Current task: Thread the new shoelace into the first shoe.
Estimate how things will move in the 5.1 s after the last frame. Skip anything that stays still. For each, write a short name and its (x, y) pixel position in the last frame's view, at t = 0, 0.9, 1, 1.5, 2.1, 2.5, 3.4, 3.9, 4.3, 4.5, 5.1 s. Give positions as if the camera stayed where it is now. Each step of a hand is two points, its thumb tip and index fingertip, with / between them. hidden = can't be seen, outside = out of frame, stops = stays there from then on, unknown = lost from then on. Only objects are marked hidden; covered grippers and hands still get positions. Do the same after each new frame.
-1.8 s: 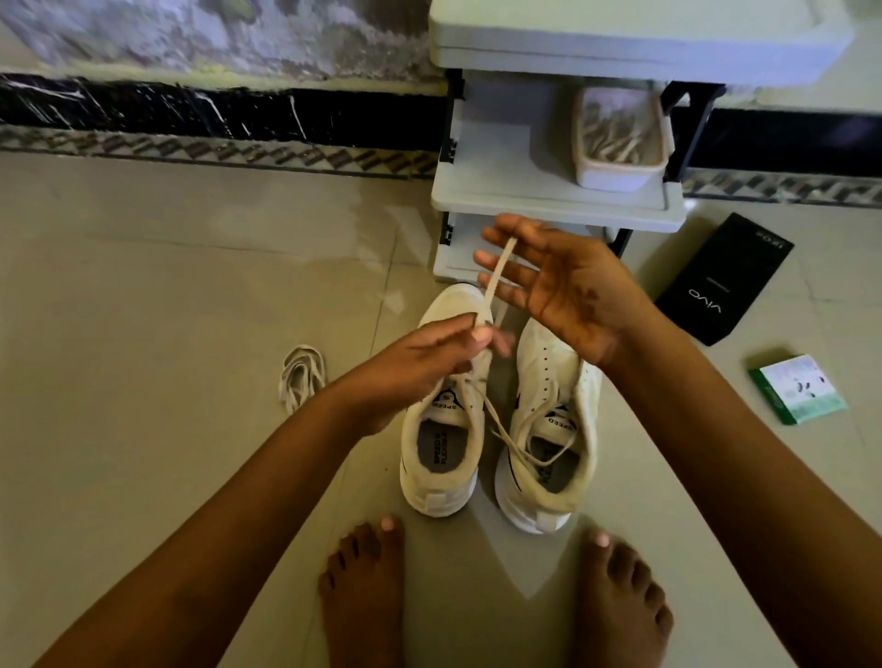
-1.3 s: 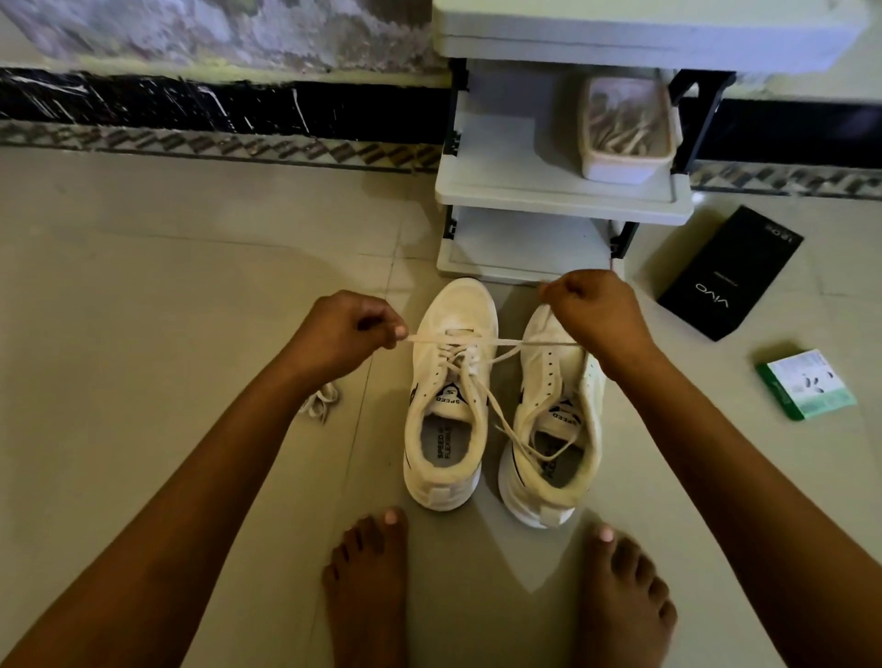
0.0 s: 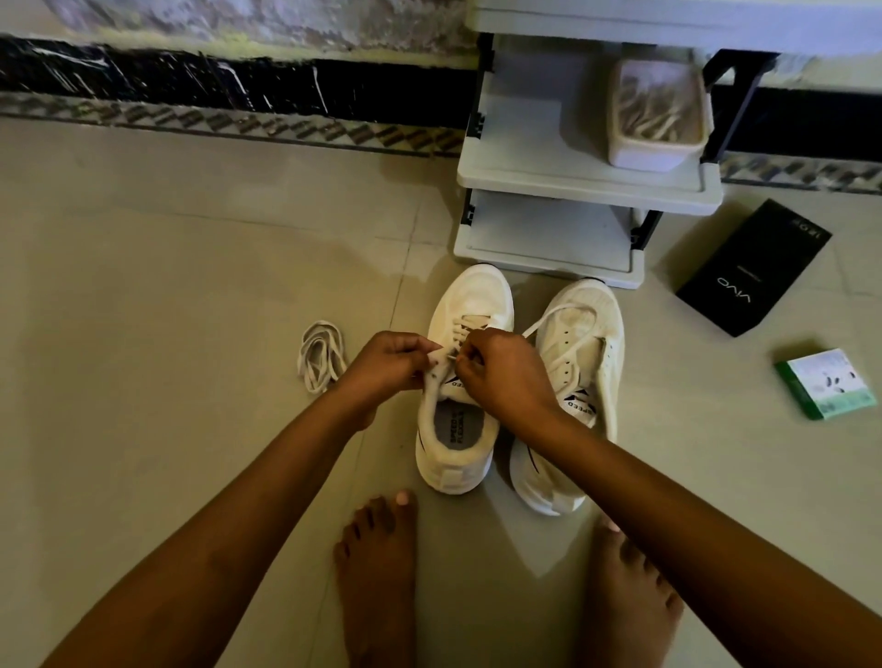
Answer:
white flat shoelace: (471, 331) (468, 333) (469, 333) (460, 337) (463, 336) (462, 340) (462, 339) (458, 339) (463, 340) (472, 342) (482, 361)
left hand: (427, 359)/(444, 357) (431, 352)/(450, 350) (434, 352)/(452, 350) (412, 268)/(422, 277) (419, 285)/(432, 292) (450, 339)/(445, 333) (450, 332)/(444, 311) (415, 316)/(427, 319) (432, 328)/(449, 332) (455, 348)/(468, 342) (477, 372)/(469, 355)
right hand: (459, 346)/(464, 355) (458, 350)/(462, 357) (458, 350)/(461, 358) (448, 375)/(470, 317) (449, 377)/(473, 314) (448, 377)/(470, 316) (447, 380)/(470, 320) (446, 381)/(469, 318) (464, 379)/(475, 366) (481, 370)/(482, 374) (482, 379)/(478, 360)

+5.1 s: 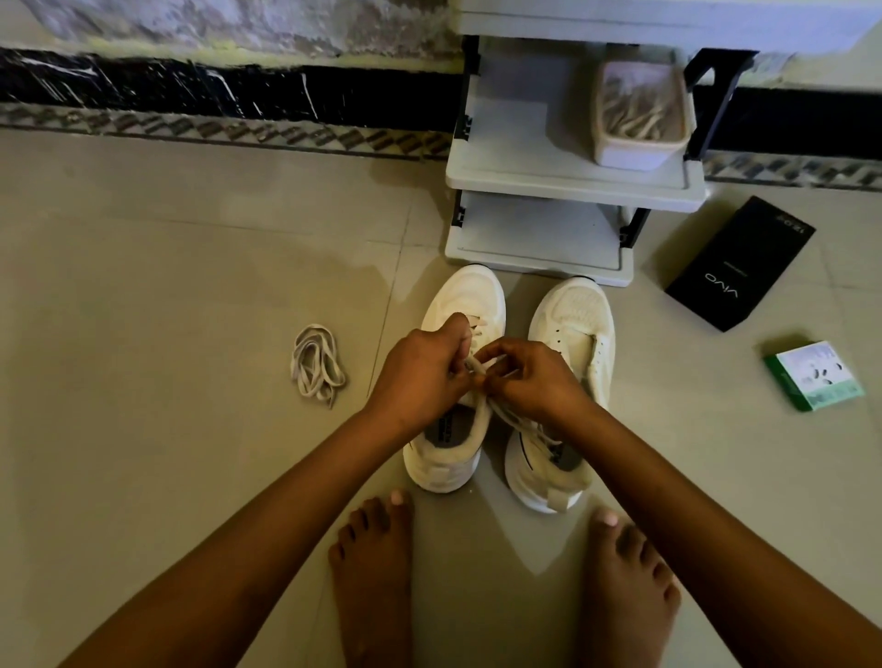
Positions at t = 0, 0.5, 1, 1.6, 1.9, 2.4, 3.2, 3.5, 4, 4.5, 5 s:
left hand: (470, 371)/(461, 354) (465, 369)/(457, 363) (464, 395)/(465, 339) (455, 402)/(454, 339) (454, 404)/(454, 337) (459, 398)/(455, 336) (450, 393)/(442, 335) (452, 329)/(469, 320) (497, 315)/(519, 311) (412, 295)/(433, 319) (425, 330)/(419, 328)
right hand: (475, 378)/(471, 359) (473, 367)/(468, 366) (513, 285)/(506, 297) (524, 268)/(516, 292) (477, 369)/(486, 358) (494, 356)/(493, 385) (495, 338)/(496, 344) (515, 252)/(482, 244) (530, 235)/(496, 233) (560, 246)/(528, 245) (519, 343)/(524, 352)

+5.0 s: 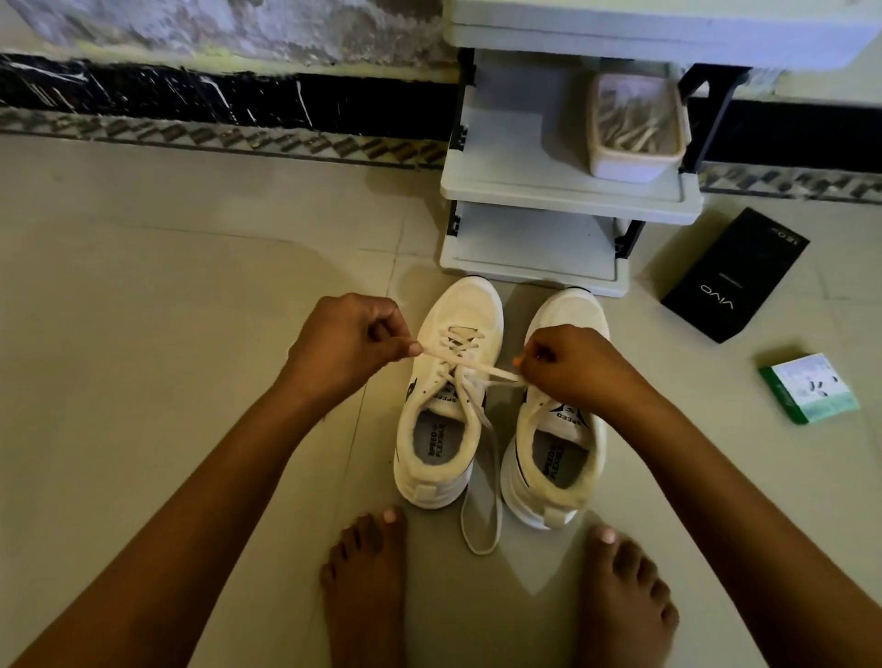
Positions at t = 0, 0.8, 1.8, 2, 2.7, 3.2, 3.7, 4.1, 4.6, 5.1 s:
left hand: (420, 343)/(412, 341) (441, 387)/(440, 350) (434, 381)/(442, 377) (430, 381)/(441, 374) (432, 369)/(438, 375) (415, 306)/(422, 311) (359, 260)/(373, 268) (407, 307)/(415, 320) (447, 369)/(436, 376) (449, 381)/(443, 350)
right hand: (515, 357)/(520, 365) (454, 375)/(449, 377) (440, 380)/(450, 382) (440, 377)/(447, 380) (446, 381)/(451, 365) (451, 390)/(459, 368) (447, 390)/(455, 355) (450, 395)/(455, 353) (448, 394)/(455, 351) (459, 395)/(480, 373)

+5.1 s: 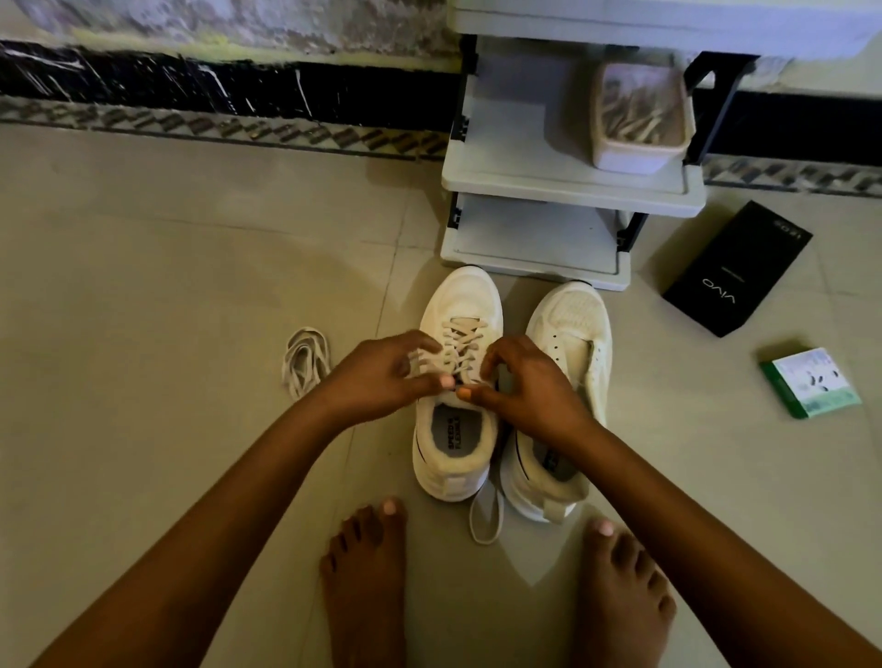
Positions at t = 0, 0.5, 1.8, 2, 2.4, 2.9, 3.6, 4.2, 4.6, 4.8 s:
white flat shoelace: (462, 355) (466, 359) (468, 355) (469, 350) (470, 347) (486, 381) (496, 396) (482, 384) (469, 368) (476, 372)
left hand: (450, 374)/(444, 343) (459, 388)/(454, 359) (470, 392)/(474, 379) (476, 390)/(473, 375) (471, 383)/(464, 373) (457, 412)/(467, 345) (444, 417)/(464, 348) stops
right hand: (459, 388)/(480, 366) (485, 367)/(489, 372) (480, 385)/(483, 386) (481, 386)/(483, 383) (482, 388)/(477, 380) (546, 283)/(539, 298) (546, 274)/(541, 306) (521, 418)/(546, 402) (490, 374)/(496, 363) (488, 342)/(477, 359)

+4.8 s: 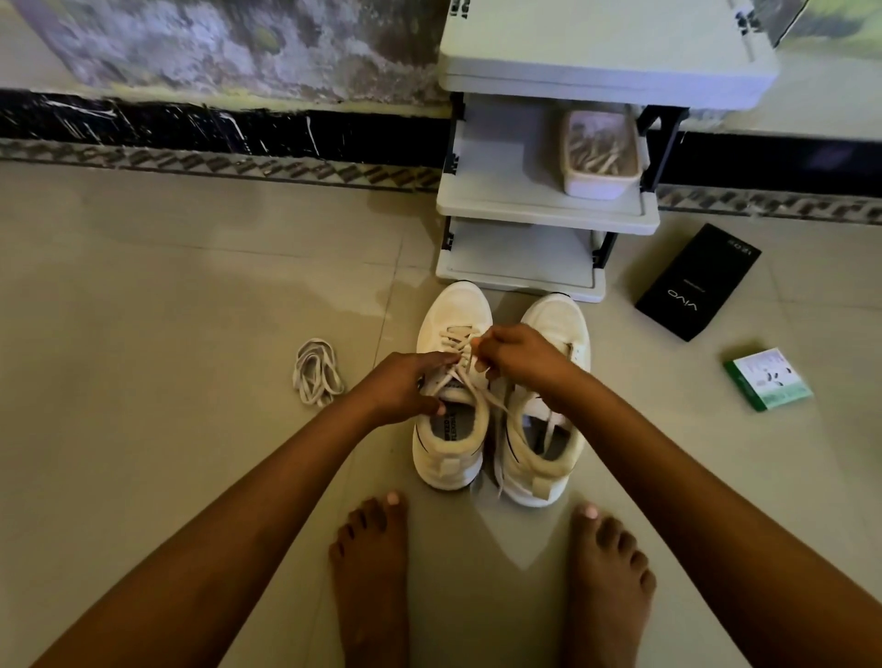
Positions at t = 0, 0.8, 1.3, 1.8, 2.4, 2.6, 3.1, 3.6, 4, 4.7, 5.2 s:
white flat shoelace: (469, 366) (473, 359) (471, 359) (465, 360) (456, 353) (453, 356) (454, 357) (455, 357) (456, 355) (454, 345) (453, 356)
left hand: (444, 409)/(454, 349) (470, 323)/(480, 304) (458, 315)/(475, 330) (439, 333)/(423, 336) (441, 365)/(446, 362) (436, 397)/(434, 370) (434, 389)/(436, 380) (432, 392)/(437, 379) (428, 392)/(439, 382) (430, 371)/(441, 364) (413, 319)/(422, 327)
right hand: (478, 341)/(470, 355) (503, 222)/(471, 216) (516, 225)/(491, 225) (504, 362)/(512, 354) (450, 371)/(448, 372) (451, 385)/(458, 396) (446, 379)/(452, 389) (446, 381)/(453, 388) (448, 384)/(450, 386) (440, 386)/(459, 354) (463, 401)/(467, 345)

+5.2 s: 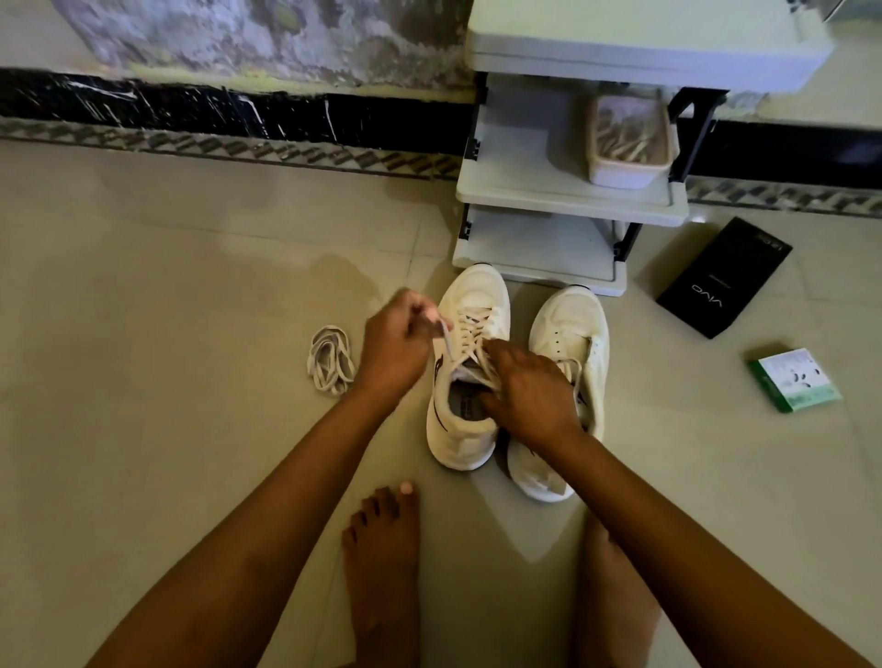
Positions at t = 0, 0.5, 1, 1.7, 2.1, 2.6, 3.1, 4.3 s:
white flat shoelace: (470, 347) (471, 347) (467, 344) (470, 354) (464, 341) (471, 348) (470, 353) (476, 329)
left hand: (431, 308)/(439, 317) (449, 347)/(443, 365) (447, 343)/(442, 308) (433, 302)/(449, 312) (447, 114)/(461, 113) (487, 17)/outside outside (483, 273)/(494, 257)
right hand: (478, 393)/(484, 336) (475, 382)/(489, 340) (480, 371)/(496, 367) (515, 337)/(511, 358) (539, 133)/(541, 181) (546, 38)/(536, 12) outside (493, 260)/(497, 262)

